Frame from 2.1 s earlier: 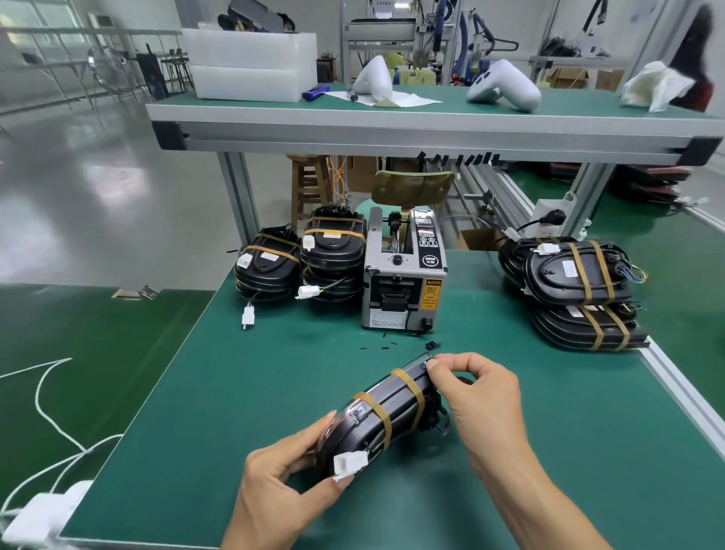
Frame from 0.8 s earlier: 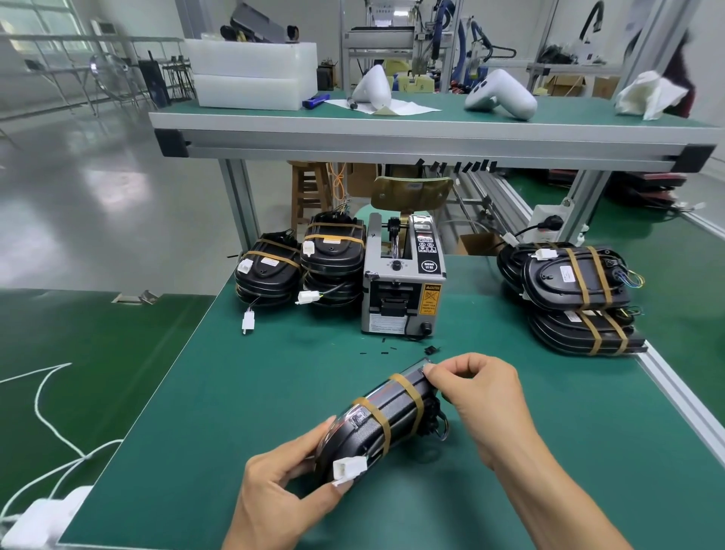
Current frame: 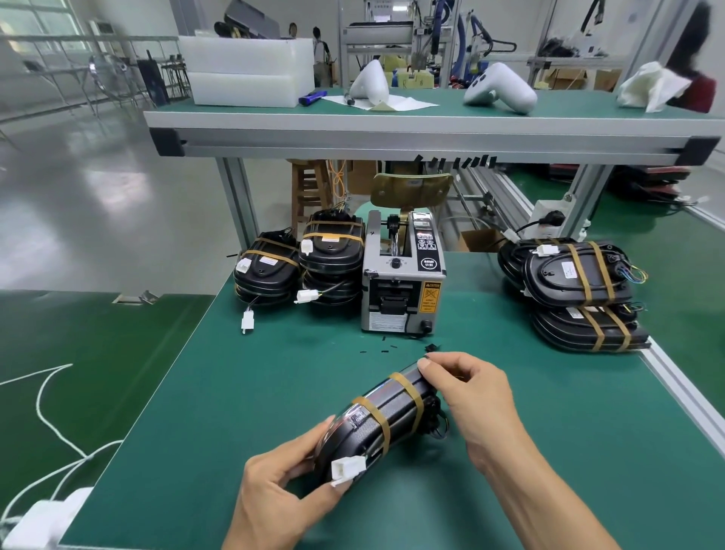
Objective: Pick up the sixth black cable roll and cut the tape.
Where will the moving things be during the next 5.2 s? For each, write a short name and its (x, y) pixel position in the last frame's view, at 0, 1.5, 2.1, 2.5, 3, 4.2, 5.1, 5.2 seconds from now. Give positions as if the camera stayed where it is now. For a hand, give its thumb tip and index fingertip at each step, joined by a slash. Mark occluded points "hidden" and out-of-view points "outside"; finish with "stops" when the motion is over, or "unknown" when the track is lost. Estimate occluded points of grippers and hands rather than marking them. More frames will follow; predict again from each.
black oval cable roll with tan bands: (378, 421) (379, 417) (327, 422) (331, 418) (336, 421) (336, 419) (329, 423) (330, 423)
left hand: (347, 487)/(332, 425) (348, 471)/(335, 411) (315, 472)/(311, 417) (309, 477)/(297, 418) (312, 481)/(298, 418) (311, 480)/(297, 416) (311, 471)/(295, 420) (311, 469)/(295, 420)
right hand: (420, 362)/(424, 361) (421, 346)/(407, 347) (292, 383)/(304, 351) (418, 313)/(407, 308) (407, 302)/(400, 293) (402, 302)/(398, 299) (362, 373)/(365, 382) (363, 378)/(362, 386)

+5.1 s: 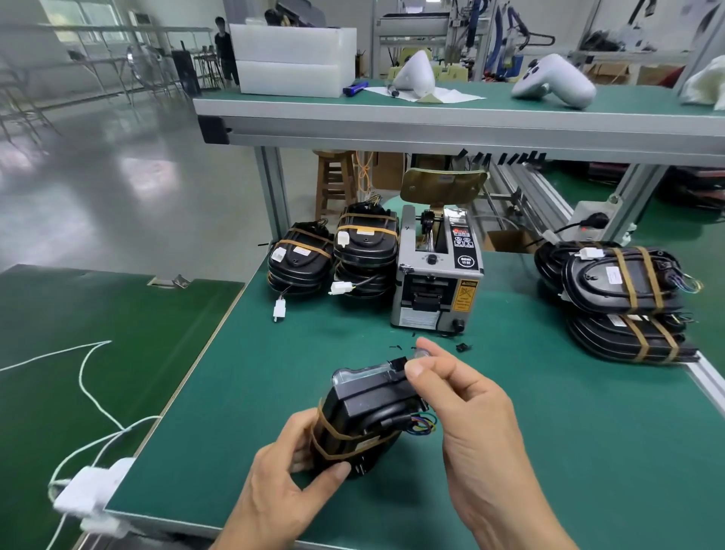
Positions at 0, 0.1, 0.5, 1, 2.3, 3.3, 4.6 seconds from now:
right hand: (406, 367)/(409, 377) (405, 373)/(405, 380) (401, 378)/(399, 390) (400, 377)/(399, 385) (395, 378)/(390, 381) (400, 368)/(411, 363) (389, 368)/(413, 362)

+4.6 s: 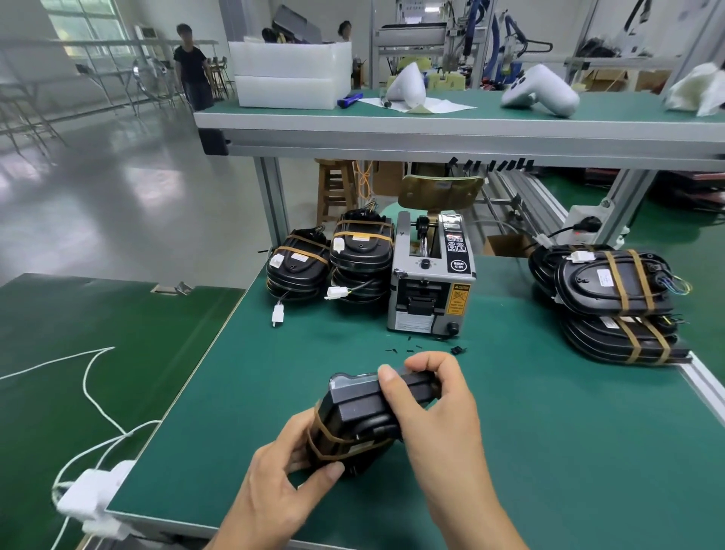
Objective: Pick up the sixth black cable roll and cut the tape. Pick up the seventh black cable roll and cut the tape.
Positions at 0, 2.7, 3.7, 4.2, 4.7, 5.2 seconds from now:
black oval cable roll with tan bands: (365, 418) hidden (300, 237) stops
black oval cable roll with tan bands and red stripe: (614, 282) (614, 282) (614, 282) (614, 282) (619, 282) (465, 305)

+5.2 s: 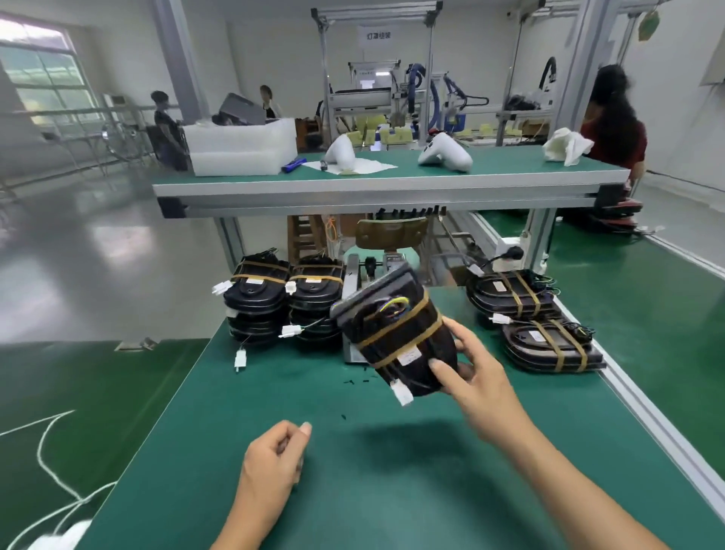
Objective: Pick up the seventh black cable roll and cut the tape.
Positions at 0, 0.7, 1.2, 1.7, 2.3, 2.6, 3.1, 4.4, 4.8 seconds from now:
black oval cable roll with tan bands and red stripe: (397, 332) (336, 424) (338, 428) (338, 428) (335, 427) (335, 426) (337, 429) (325, 437) (326, 437)
left hand: (311, 426)/(300, 458) (298, 451)/(300, 421) (307, 472)/(309, 441) (311, 474)/(311, 447) (310, 475)/(308, 454) (310, 473)/(308, 454) (311, 471)/(306, 457) stops
right hand: (432, 364)/(436, 322) (377, 422)/(351, 380) (392, 348)/(382, 353) (382, 334)/(371, 333) (377, 327)/(385, 333) (374, 326)/(383, 332) (345, 379)/(348, 386) (310, 442)/(308, 435) (311, 444)/(308, 440)

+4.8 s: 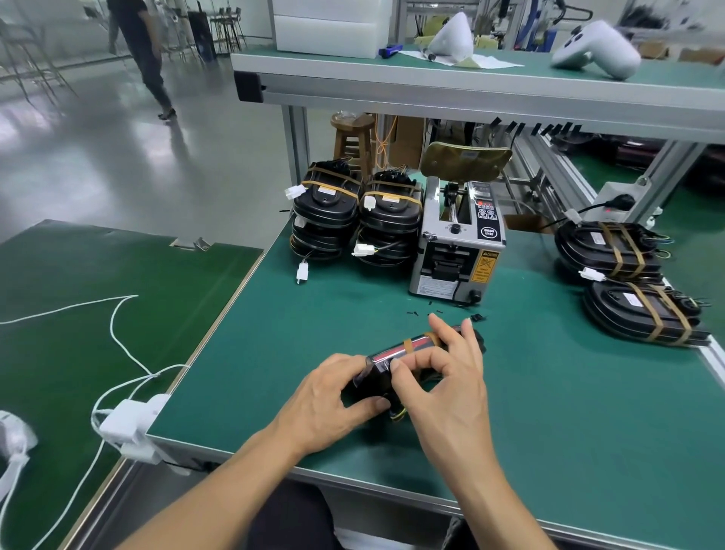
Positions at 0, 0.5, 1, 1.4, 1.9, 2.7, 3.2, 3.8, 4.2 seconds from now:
right hand: (396, 367)/(396, 364) (397, 370)/(397, 381) (397, 369)/(396, 380) (395, 364)/(400, 374) (412, 347)/(416, 352) (380, 357)/(404, 338) (459, 289)/(454, 286) (457, 268)/(455, 266) (453, 261)/(460, 267)

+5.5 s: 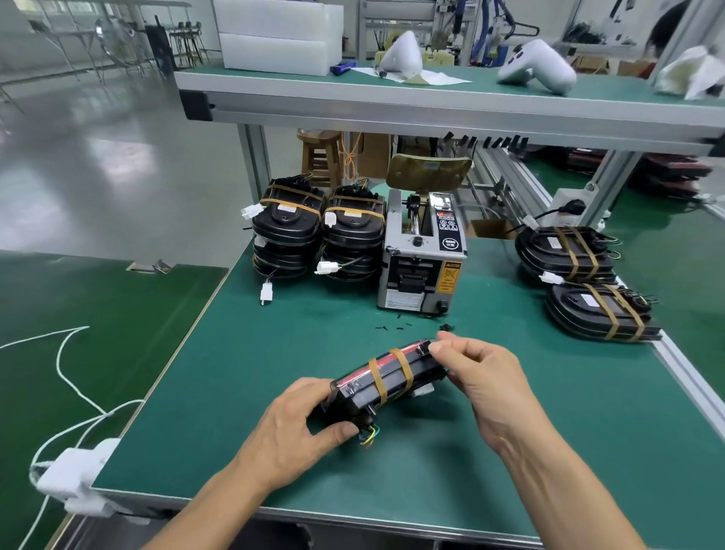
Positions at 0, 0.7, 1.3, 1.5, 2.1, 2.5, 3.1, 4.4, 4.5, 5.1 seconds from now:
black oval cable roll with tan bands and red stripe: (387, 379) (385, 377) (386, 377) (386, 377) (386, 378) (386, 378) (385, 379) (351, 383) (355, 377) (362, 381)
left hand: (356, 425)/(351, 399) (355, 423)/(348, 397) (354, 422)/(346, 395) (354, 423)/(347, 396) (355, 424)/(352, 398) (355, 424)/(351, 397) (354, 423)/(352, 395) (346, 414)/(337, 382) (345, 414)/(333, 388) (351, 409)/(334, 389)
right hand: (428, 348)/(426, 350) (428, 354)/(427, 359) (428, 353)/(427, 359) (430, 355)/(428, 359) (427, 355)/(428, 359) (428, 345)/(434, 354) (417, 344)/(435, 338) (332, 388)/(338, 324) (341, 364)/(344, 311) (424, 282)/(420, 273)

